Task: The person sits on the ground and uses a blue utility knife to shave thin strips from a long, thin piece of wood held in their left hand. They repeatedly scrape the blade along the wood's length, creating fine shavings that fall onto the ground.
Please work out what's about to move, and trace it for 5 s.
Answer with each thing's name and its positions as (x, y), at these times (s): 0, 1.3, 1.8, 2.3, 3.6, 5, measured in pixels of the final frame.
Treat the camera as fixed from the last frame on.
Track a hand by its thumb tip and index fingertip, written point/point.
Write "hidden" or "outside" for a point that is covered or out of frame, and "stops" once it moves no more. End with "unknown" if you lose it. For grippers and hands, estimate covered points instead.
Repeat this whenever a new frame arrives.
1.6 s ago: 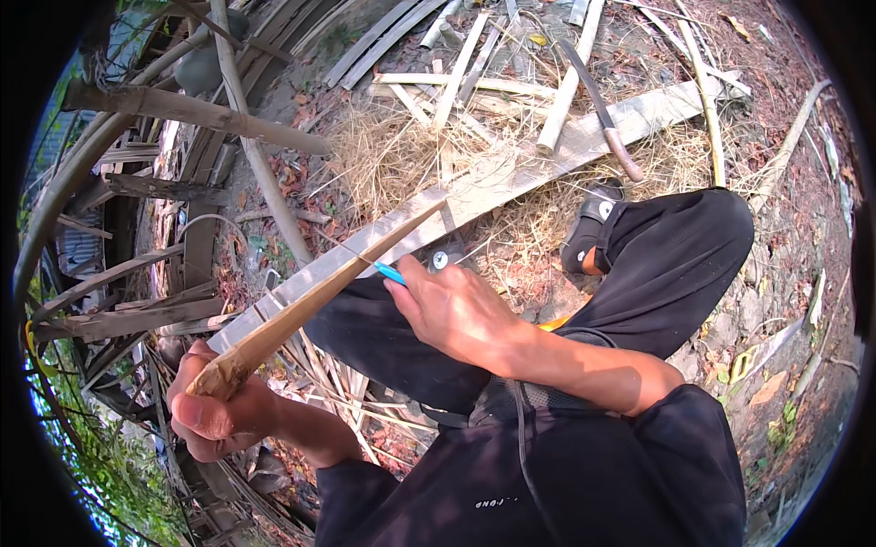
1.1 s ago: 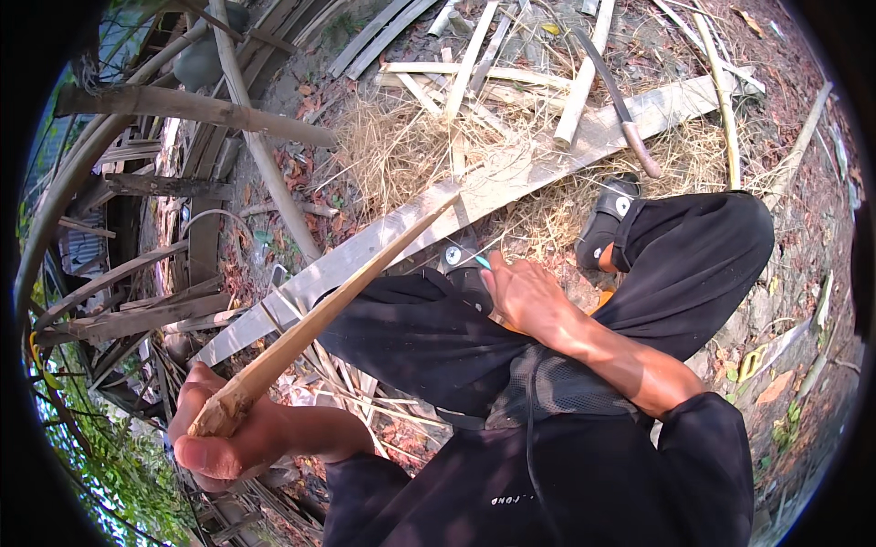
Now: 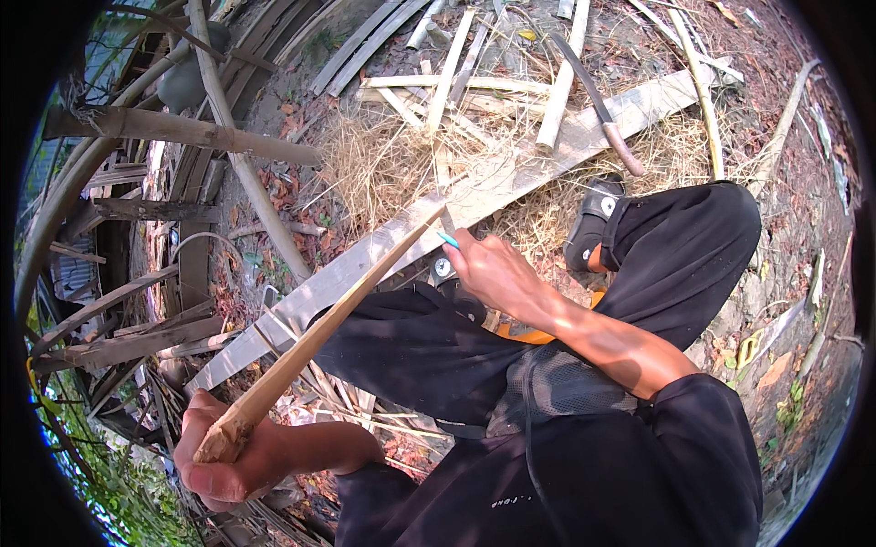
long thin wooden strip: (323, 328) (329, 315) (337, 315) (334, 314) (335, 315) (382, 342)
blue utility knife: (449, 241) (441, 236) (437, 237) (448, 225) (476, 224) (501, 234)
left hand: (177, 476)/(196, 408) (162, 469)/(194, 406) (170, 483)/(224, 426) (181, 476)/(194, 426) (168, 401)/(171, 419) (336, 532)/(300, 460)
right hand: (453, 251)/(463, 246) (449, 243)/(460, 237) (439, 251)/(449, 239) (453, 235)/(464, 234) (477, 228)/(486, 223) (504, 241)/(515, 240)

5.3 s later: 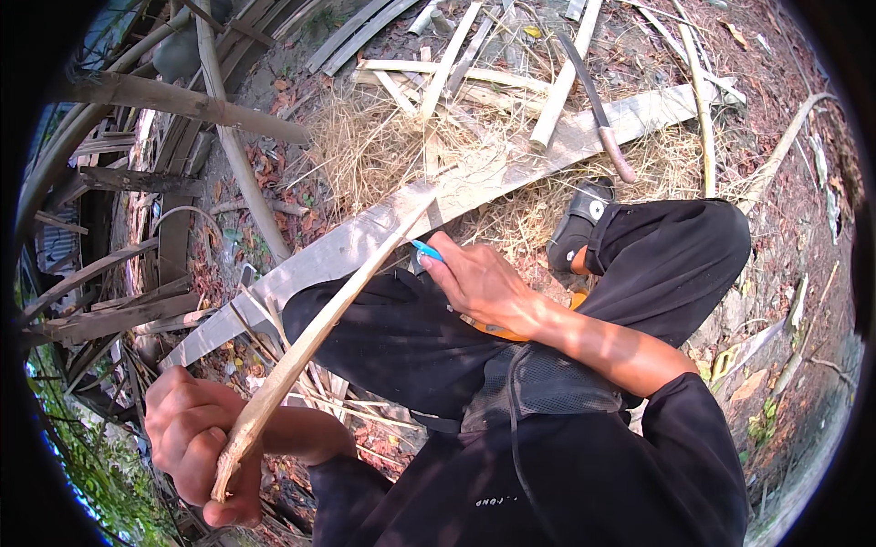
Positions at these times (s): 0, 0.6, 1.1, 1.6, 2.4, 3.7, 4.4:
long thin wooden strip: (320, 328) (311, 309) (305, 314) (298, 299) (295, 310) (285, 327) (281, 328)
blue utility knife: (426, 250) (440, 222) (431, 226) (444, 211) (452, 216) (415, 267) (421, 261)
left hand: (216, 515)/(215, 436) (159, 476)/(189, 423) (152, 471)/(186, 428) (139, 445)/(166, 394) (145, 450)/(184, 407) (156, 460)/(169, 396) (152, 461)/(168, 397)
right hand: (432, 263)/(442, 256) (449, 232)/(459, 229) (432, 232)/(444, 229) (445, 220)/(452, 212) (451, 223)/(458, 219) (431, 247)/(422, 306) (429, 275)/(439, 304)

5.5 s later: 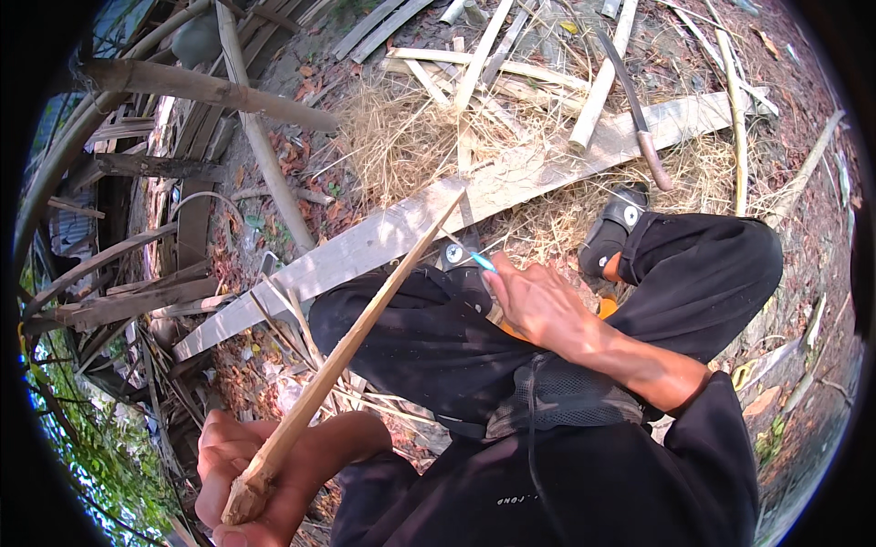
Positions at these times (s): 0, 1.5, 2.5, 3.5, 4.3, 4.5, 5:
long thin wooden strip: (346, 349) (348, 417) (331, 365) (296, 309) (343, 317) (326, 298) (332, 315)
blue utility knife: (482, 261) (448, 346) (446, 260) (448, 223) (494, 232) (497, 226) (510, 226)
left hand: (216, 532)/(213, 451) outside/(269, 460) (188, 494)/(210, 413) (134, 427)/(118, 371) (158, 483)/(205, 409) (130, 457)/(184, 406) (160, 469)/(187, 424)
right hand: (488, 293)/(502, 280) (455, 379)/(488, 362) (454, 274)/(470, 271) (454, 245)/(463, 236) (495, 237)/(505, 244) (500, 234)/(511, 239) (510, 231)/(523, 232)

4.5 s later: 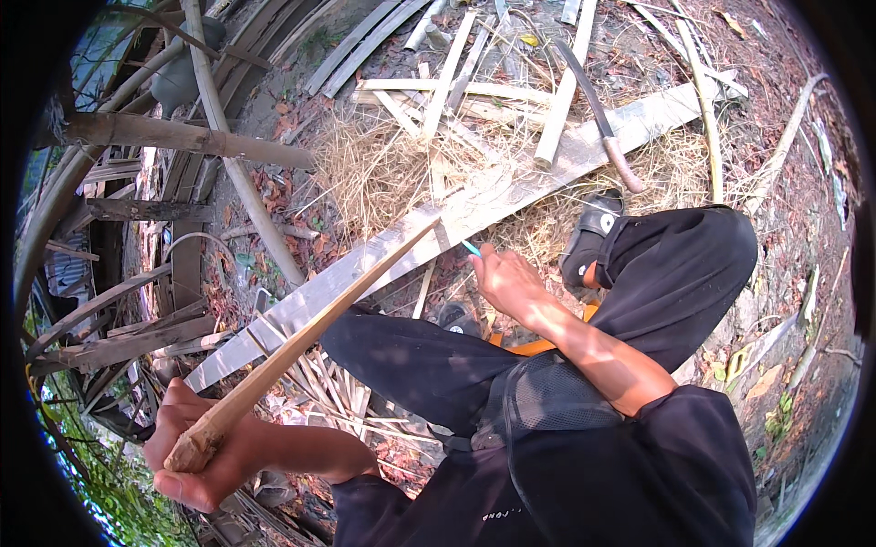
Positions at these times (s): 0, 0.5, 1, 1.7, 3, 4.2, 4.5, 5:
long thin wooden strip: (307, 335) (317, 347) (313, 346) (337, 368) (305, 340) (308, 324) (306, 321) (314, 346)
blue utility knife: (471, 249) (488, 245) (453, 237) (445, 258) (443, 244) (463, 234) stops
left hand: (150, 478)/(193, 433) (175, 489)/(197, 449) (172, 491)/(210, 458) (239, 527)/(237, 478) (173, 479)/(193, 446) (160, 464)/(160, 415) (160, 461)/(162, 407) (173, 472)/(197, 448)
right hand: (473, 257)/(486, 260) (488, 250)/(501, 249) (453, 243)/(464, 244) (450, 266)/(462, 257) (447, 254)/(458, 258) (455, 244)/(466, 238) (464, 235)/(476, 231) (467, 240)/(475, 233)

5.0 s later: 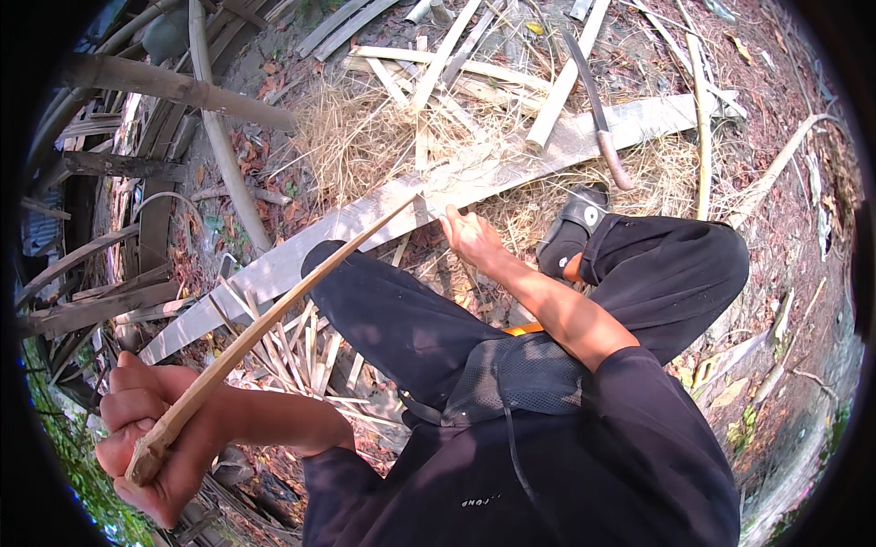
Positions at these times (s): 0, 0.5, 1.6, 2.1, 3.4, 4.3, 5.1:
long thin wooden strip: (274, 315) (270, 304) (273, 337) (277, 317) (297, 304) (299, 308) (301, 297)
blue utility knife: (443, 216) (435, 215) (427, 231) (424, 222) (447, 210) (447, 216) (440, 219)
left hand: (117, 461)/(142, 432) (120, 451)/(147, 431) (152, 500)/(154, 444) (136, 482)/(145, 437) (156, 493)/(161, 449) (153, 502)/(161, 460) (143, 473)/(133, 437)
right hand: (443, 217)/(452, 211) (442, 222)/(451, 216) (431, 241)/(444, 237) (431, 230)/(442, 230) (449, 221)/(461, 219) (444, 226)/(454, 221) (442, 228)/(451, 228)

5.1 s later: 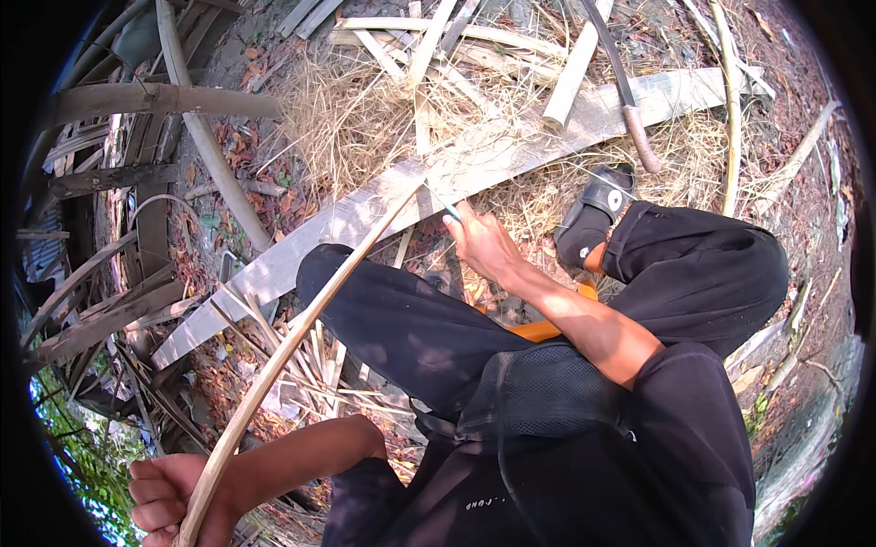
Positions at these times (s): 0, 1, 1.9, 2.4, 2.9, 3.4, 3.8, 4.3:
long thin wooden strip: (292, 341) (285, 342) (272, 384) (289, 483) (300, 483) (306, 458) (282, 403) (302, 374)
blue utility knife: (452, 212) (435, 202) (452, 175) (388, 352) (529, 234) (409, 299) (483, 208) (464, 216)
left hand: outside/(153, 519) (163, 543)/(184, 534) outside/(186, 523) outside outside/(234, 539) outside outside/(199, 533) outside/(207, 537)
right hand: (454, 223)/(464, 221) (444, 215)/(456, 207) (448, 185)/(462, 174) (409, 367)/(426, 356) (518, 242)/(530, 238) (422, 315)/(437, 302) (491, 223)/(503, 219) (468, 229)/(478, 228)

